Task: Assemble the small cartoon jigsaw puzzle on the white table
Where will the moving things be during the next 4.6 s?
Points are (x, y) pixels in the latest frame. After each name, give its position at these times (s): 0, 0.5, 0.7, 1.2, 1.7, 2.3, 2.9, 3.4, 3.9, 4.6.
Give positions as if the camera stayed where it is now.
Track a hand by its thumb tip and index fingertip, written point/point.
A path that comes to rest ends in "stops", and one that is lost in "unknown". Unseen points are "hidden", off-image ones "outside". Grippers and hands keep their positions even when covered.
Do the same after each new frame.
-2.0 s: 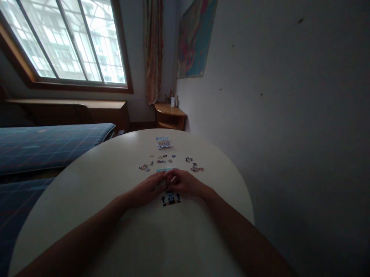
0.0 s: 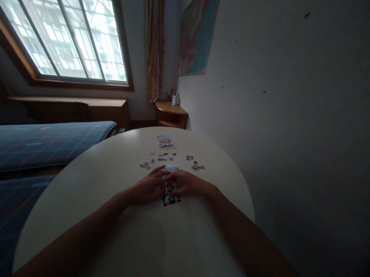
left hand: (163, 190)/(173, 186) (163, 191)/(174, 184) (163, 190)/(172, 185) (160, 182)/(164, 169) (160, 179)/(161, 166) (156, 174)/(158, 164) (139, 169)/(143, 166) (145, 162)/(147, 161) (146, 161)/(148, 159) (147, 162)/(149, 159)
right hand: (172, 195)/(165, 183) (171, 195)/(165, 184) (172, 195)/(166, 184) (175, 183)/(173, 175) (187, 165)/(189, 156) (172, 160)/(166, 154) (187, 162)/(186, 154) (191, 166)/(191, 150) (188, 161)/(186, 153) (188, 162)/(186, 161)

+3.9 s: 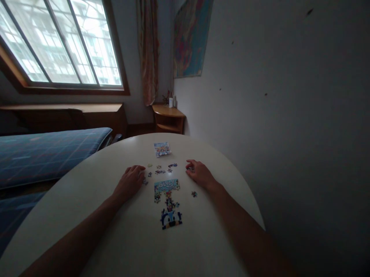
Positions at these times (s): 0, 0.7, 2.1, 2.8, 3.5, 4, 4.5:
blue and black jigsaw piece: hidden hidden (193, 169) (189, 172) (175, 185) (175, 194) (174, 202)
left hand: (143, 173)/(145, 171) (144, 174)/(147, 171) (154, 179)/(157, 175) (161, 183)/(163, 177) (169, 189)/(171, 185) (172, 198)/(174, 190) (171, 217)/(180, 196)
right hand: (188, 171)/(186, 162) (188, 172)/(186, 171) (188, 173)/(191, 169) (188, 173)/(188, 175) (179, 189)/(177, 185) (181, 197)/(174, 192) (182, 208)/(173, 208)

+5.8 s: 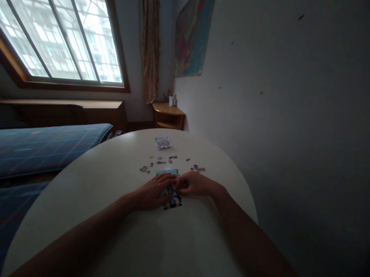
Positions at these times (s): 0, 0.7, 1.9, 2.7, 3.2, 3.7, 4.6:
left hand: (172, 197)/(180, 184) (155, 174)/(156, 164) (151, 171)/(153, 165) (151, 171)/(154, 166) (147, 172)/(147, 169) (141, 167)/(140, 170) (141, 169)/(141, 169)
right hand: (181, 193)/(178, 193) (187, 172)/(190, 159) (172, 160)/(171, 158) (176, 161)/(173, 160) (172, 163)/(168, 161) (182, 167)/(178, 159) (185, 166)/(183, 166)

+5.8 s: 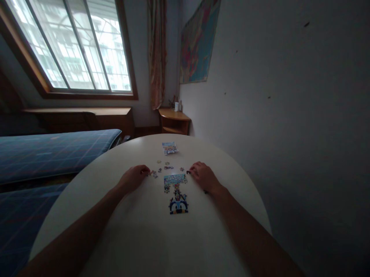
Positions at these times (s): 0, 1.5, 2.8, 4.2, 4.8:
left hand: (147, 172)/(149, 173) (155, 176)/(155, 175) stops
right hand: (191, 171)/(191, 171) (199, 184)/(194, 177) (197, 187)/(194, 182) stops

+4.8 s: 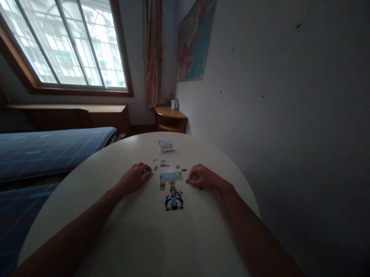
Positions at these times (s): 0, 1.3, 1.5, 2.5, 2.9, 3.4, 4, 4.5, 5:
multicolored jigsaw piece: hidden (195, 172) (195, 172) (195, 172) (195, 172) (195, 172) (192, 169) (188, 172) (184, 174)
left hand: (151, 174)/(151, 172) (161, 188)/(164, 176) unknown
right hand: (191, 183)/(190, 181) (204, 168)/(202, 166) (206, 170)/(205, 170) (204, 172)/(203, 172) (204, 173)/(203, 172) (206, 170)/(205, 169) (192, 170)/(192, 168) (188, 176)/(188, 174) (186, 177)/(185, 176)

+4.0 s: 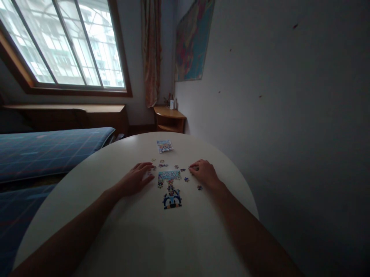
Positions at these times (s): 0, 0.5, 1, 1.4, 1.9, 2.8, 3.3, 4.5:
multicolored jigsaw piece: (191, 168) (187, 172) (183, 174) (182, 174) (183, 176) (181, 194) (179, 193) (166, 202)
left hand: (154, 176)/(155, 168) (169, 201)/(176, 183) (171, 206)/(178, 187) (171, 203)/(178, 185) (172, 203)/(178, 184) (172, 204)/(178, 184) (171, 199)/(177, 186) (162, 204)/(161, 208)
right hand: (191, 169)/(191, 168) (187, 175)/(187, 173) (185, 177)/(184, 175) (183, 176)/(183, 173) (184, 180)/(182, 175) (184, 198)/(181, 195) (181, 196)/(179, 194) (171, 208)/(167, 206)

